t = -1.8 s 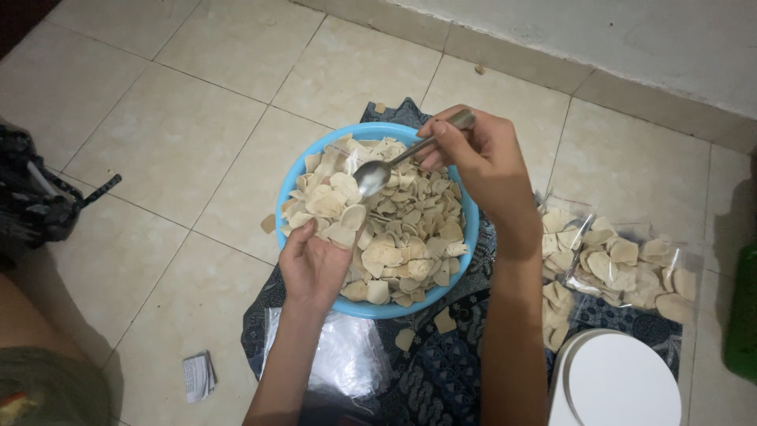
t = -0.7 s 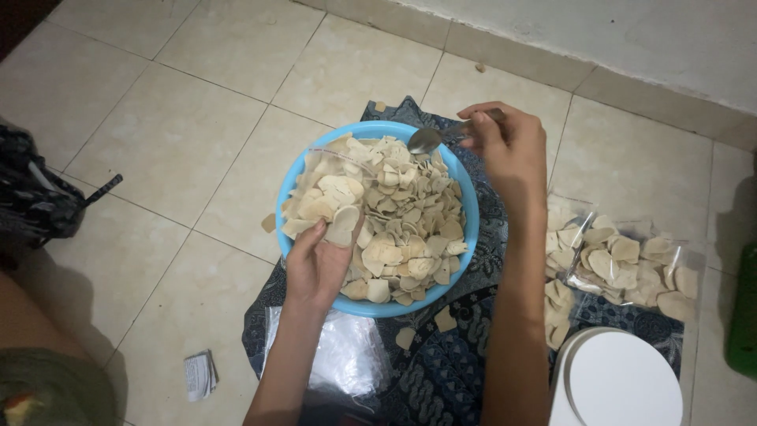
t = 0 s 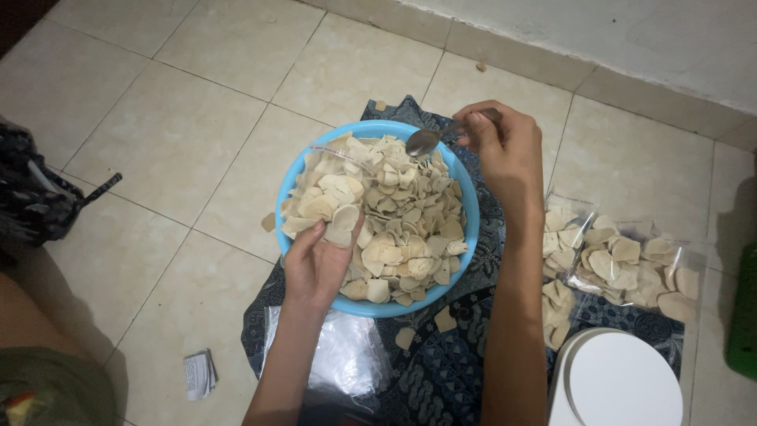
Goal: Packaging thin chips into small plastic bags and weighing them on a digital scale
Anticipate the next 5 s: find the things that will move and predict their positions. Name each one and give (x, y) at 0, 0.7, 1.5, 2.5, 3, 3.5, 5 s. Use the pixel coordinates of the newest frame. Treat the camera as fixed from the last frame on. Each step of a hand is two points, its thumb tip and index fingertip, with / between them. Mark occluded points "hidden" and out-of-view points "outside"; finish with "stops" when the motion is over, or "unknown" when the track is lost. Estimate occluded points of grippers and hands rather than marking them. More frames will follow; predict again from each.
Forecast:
metal spoon: (447, 130) (447, 130) (444, 145) (443, 123) (393, 145) (354, 164) (448, 122)
left hand: (323, 221)/(324, 184) (321, 221)/(322, 184) (321, 219)/(324, 184) (313, 210)/(326, 185) (311, 208)/(327, 184) stops
right hand: (477, 113)/(455, 115) (476, 112)/(453, 119) (472, 126)/(456, 132) (480, 104)/(459, 110) (419, 120)/(405, 127) (356, 154)/(358, 149) (484, 106)/(465, 104)

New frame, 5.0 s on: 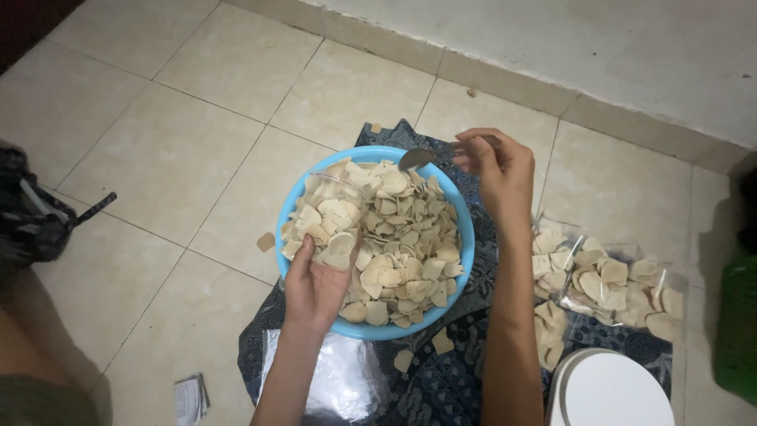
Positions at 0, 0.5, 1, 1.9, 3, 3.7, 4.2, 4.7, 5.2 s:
metal spoon: (442, 150) (441, 159) (438, 166) (436, 168) (445, 159) (449, 158) (446, 157) (438, 178) (433, 192)
right hand: (476, 136)/(459, 134) (469, 141)/(452, 142) (462, 146)/(447, 153) (458, 153)/(445, 154) (479, 140)/(461, 146) (487, 136)/(469, 141) (492, 136)/(474, 140) (469, 148)/(453, 157) (446, 158)/(437, 175)

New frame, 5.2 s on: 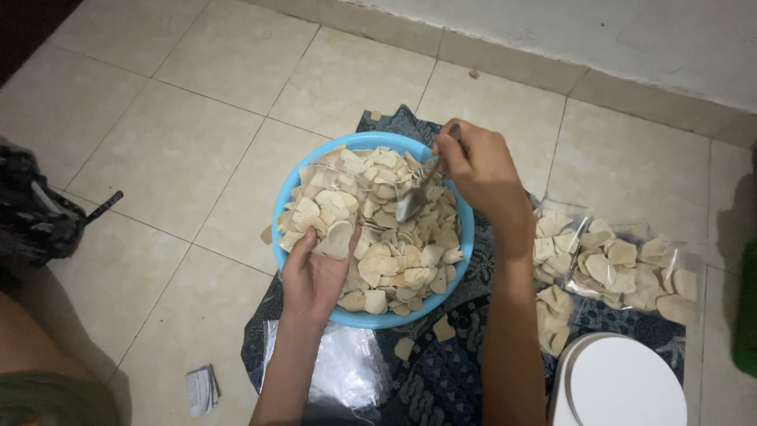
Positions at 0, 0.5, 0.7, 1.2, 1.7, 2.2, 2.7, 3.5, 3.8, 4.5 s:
metal spoon: (428, 176) (416, 179) (418, 177) (414, 183) (407, 197) (401, 211) (404, 204) (396, 198) (396, 191) (412, 166)
right hand: (440, 139)/(432, 158) (423, 136)/(418, 157) (423, 135)/(419, 152) (423, 139)/(421, 151) (405, 147)/(409, 153) (390, 152)/(398, 157) (420, 145)/(416, 156) (422, 144)/(416, 156) (417, 144)/(419, 157) (433, 137)/(420, 150)

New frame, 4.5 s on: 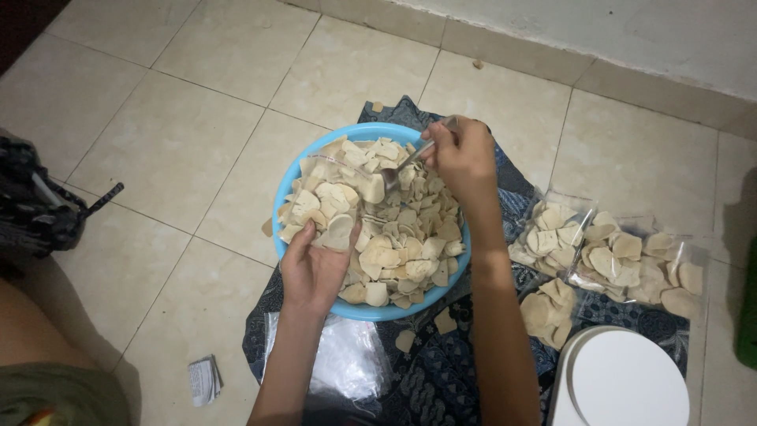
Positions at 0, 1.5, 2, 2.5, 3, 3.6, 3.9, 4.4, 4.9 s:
metal spoon: (414, 155) (448, 135) (456, 126) (420, 130) (369, 156) (368, 157) (370, 157) (381, 154) (381, 151)
right hand: (436, 125)/(422, 138) (478, 112)/(461, 122) (491, 106)/(474, 112) (444, 115)/(432, 121) (385, 135)/(373, 135) (389, 142)/(374, 134) (398, 141)/(377, 134) (406, 132)/(390, 128) (407, 127)/(391, 128)

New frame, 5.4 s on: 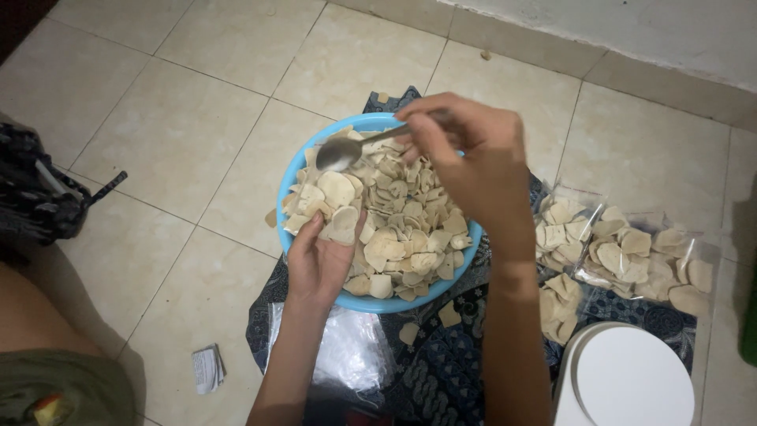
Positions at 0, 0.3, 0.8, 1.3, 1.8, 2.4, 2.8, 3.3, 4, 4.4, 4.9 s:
metal spoon: (376, 137) (443, 98) (421, 174) (426, 196) stops
small clear plastic bag of chips: (326, 195) (327, 195) (325, 195) (326, 190) (333, 195) (414, 230) (580, 318) (652, 372) (645, 370) (644, 367) (647, 373)
left hand: (318, 212)/(328, 183) (322, 218)/(327, 183) (320, 210)/(332, 183) (318, 212)/(335, 185) (319, 217)/(340, 184) (404, 263)/(412, 227) (562, 351)/(558, 314) (637, 403)/(627, 363) (632, 402)/(614, 354) (631, 399)/(611, 352) (634, 403)/(614, 360)
right hand: (417, 125)/(401, 118) (490, 77)/(471, 79) (443, 157)/(451, 156) (510, 112)/(511, 101) outside outside outside outside outside outside outside

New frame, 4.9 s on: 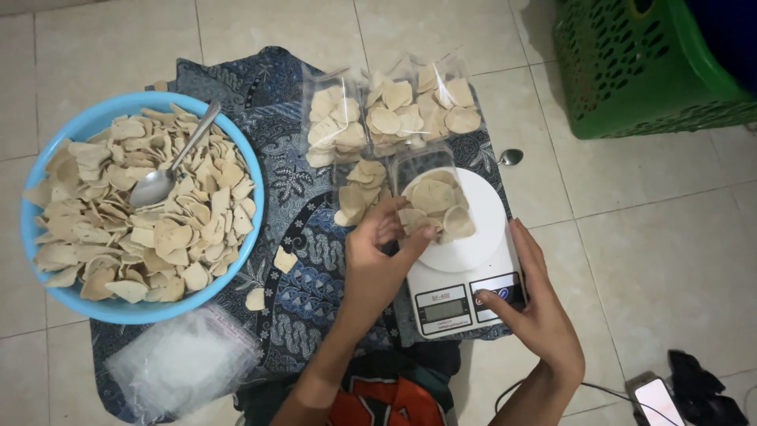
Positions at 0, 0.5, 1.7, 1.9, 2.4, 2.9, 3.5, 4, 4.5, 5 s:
small clear plastic bag of chips: (434, 199) (431, 203) (448, 203) (445, 206) (445, 207) (456, 207) (454, 207) (449, 214) stops
left hand: (431, 231)/(412, 205) (422, 231)/(416, 204) (432, 242)/(421, 206) (426, 237)/(417, 209) (426, 236)/(419, 207) (406, 223)/(409, 202) stops
right hand: (482, 292)/(513, 223) (481, 253)/(496, 209) (463, 235)/(482, 206) (458, 239)/(473, 206) (461, 235)/(476, 204) (473, 229)/(487, 203) (476, 225)/(486, 200) (471, 225)/(476, 204) (498, 222)/(506, 204) (499, 223)/(504, 207)

